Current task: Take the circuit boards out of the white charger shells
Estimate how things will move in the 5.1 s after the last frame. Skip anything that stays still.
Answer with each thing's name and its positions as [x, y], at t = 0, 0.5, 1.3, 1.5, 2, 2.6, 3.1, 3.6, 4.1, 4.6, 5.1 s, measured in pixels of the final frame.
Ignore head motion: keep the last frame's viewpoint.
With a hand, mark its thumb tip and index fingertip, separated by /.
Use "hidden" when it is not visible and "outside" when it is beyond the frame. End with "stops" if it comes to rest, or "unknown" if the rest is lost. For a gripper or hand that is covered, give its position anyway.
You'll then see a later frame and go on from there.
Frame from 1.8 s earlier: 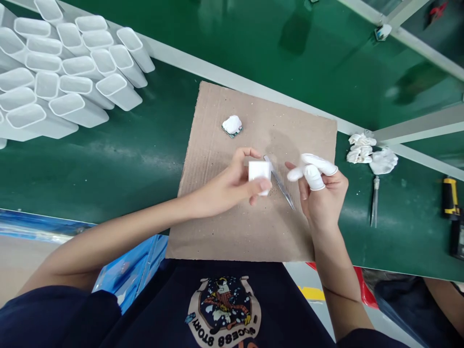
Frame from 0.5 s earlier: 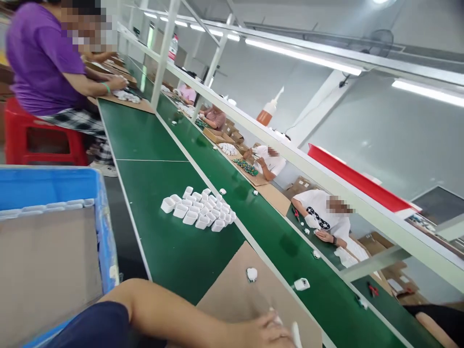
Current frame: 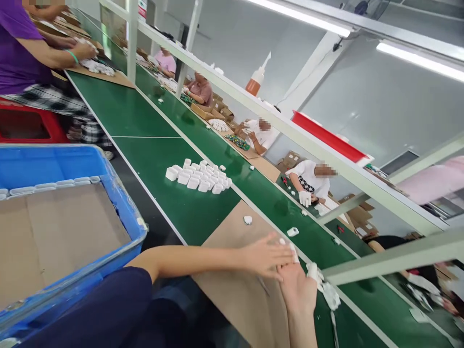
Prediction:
white charger shell: hidden hidden hidden hidden [224, 190] [259, 234] [261, 250] [262, 252] stops
green circuit board with white top: hidden [241, 172] [241, 172] [241, 172] [244, 176] [291, 208] [297, 213] [275, 245] [270, 252] [269, 253] [266, 253]
left hand: [283, 278]/[294, 263] [246, 222]/[245, 213] [235, 210]/[233, 211] [223, 190]/[221, 190] [223, 193]/[222, 195] [263, 237]/[265, 221] [259, 258]/[271, 245] [256, 257]/[272, 246] [256, 259]/[272, 247] stops
right hand: [308, 255]/[288, 243] [261, 276]/[261, 272] [247, 243]/[250, 225] [247, 215]/[248, 204] [238, 184]/[238, 182] [286, 245]/[281, 243] [274, 252]/[280, 242] [264, 263]/[275, 244] [263, 262]/[274, 247] [261, 263]/[277, 245] [259, 263]/[279, 243]

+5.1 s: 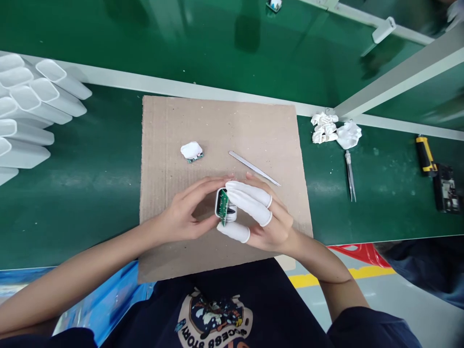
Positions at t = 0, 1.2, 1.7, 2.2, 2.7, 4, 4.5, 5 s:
white charger shell: [223, 204] [228, 202] [226, 213] [226, 223] [226, 232] [113, 168] hidden hidden
green circuit board with white top: [225, 207] [209, 206] [210, 220] [216, 229] [220, 234] [87, 172] hidden hidden
left hand: [222, 213]/[234, 182] [223, 215]/[233, 180] [222, 230]/[242, 193] [217, 235]/[244, 207] [218, 253]/[247, 215] [201, 160]/[196, 138] [168, 47]/[154, 28] [78, 89]/[55, 67]
right hand: [222, 229]/[235, 193] [231, 218]/[235, 175] [235, 223]/[228, 216] [250, 236]/[240, 244] [237, 247]/[228, 247] [267, 157]/[282, 179] [278, 149]/[278, 161] [209, 167]/[206, 139]

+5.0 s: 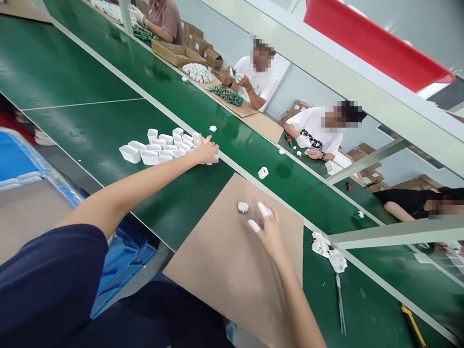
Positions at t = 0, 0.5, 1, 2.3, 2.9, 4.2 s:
white charger shell: [215, 155] [239, 180] [250, 206] [255, 240] stops
green circuit board with white top: [243, 207] [254, 225] [247, 252] [266, 241] [265, 239] [263, 236]
left hand: [219, 159]/[218, 151] [241, 185]/[244, 176] [249, 214]/[253, 203] [253, 247]/[269, 234] [253, 248]/[271, 232] [250, 244]/[266, 230]
right hand: [252, 220]/[257, 206] [250, 225]/[250, 220] [247, 253]/[247, 255] [261, 253]/[271, 231] [257, 249]/[268, 233] [257, 245]/[269, 227]

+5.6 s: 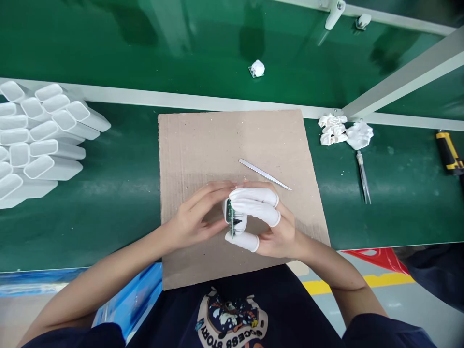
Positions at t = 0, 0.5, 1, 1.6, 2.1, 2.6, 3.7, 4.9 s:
white charger shell: [231, 213] [231, 212] [233, 206] [228, 204] [225, 200] [219, 214] [218, 211] [207, 225]
green circuit board with white top: [234, 218] [233, 216] [231, 208] [233, 205] [227, 200] [227, 213] [231, 210] [223, 228]
left hand: [232, 218]/[239, 192] [232, 218]/[239, 190] [234, 217]/[238, 187] [234, 217]/[242, 186] [229, 213]/[235, 180] [228, 234]/[234, 186] [224, 228]/[231, 203] [209, 246]/[220, 210]
right hand: [228, 232]/[229, 208] [228, 226]/[230, 206] [225, 229]/[231, 193] [233, 223]/[230, 207] [238, 222]/[235, 190] [240, 218]/[240, 207] [238, 218]/[231, 219] [244, 228]/[236, 235]

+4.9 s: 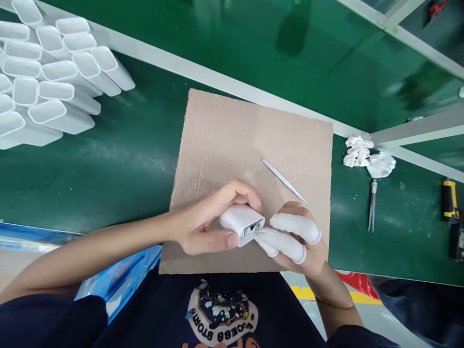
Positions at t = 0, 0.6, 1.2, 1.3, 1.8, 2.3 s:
white charger shell: [241, 224] [240, 223] [240, 223] [239, 223] [237, 224] [232, 229]
green circuit board with white top: [252, 230] [248, 229] [250, 227] [250, 227] [249, 228] [239, 235]
left hand: [243, 248]/[257, 212] [246, 230]/[258, 214] [250, 220]/[262, 206] [249, 223]/[262, 208] [249, 223]/[262, 207] [243, 207]/[258, 212]
right hand: [269, 234]/[260, 239] [264, 235]/[264, 237] [256, 237]/[259, 238] [256, 237]/[258, 240] [255, 235]/[256, 238] [255, 242]/[250, 248]

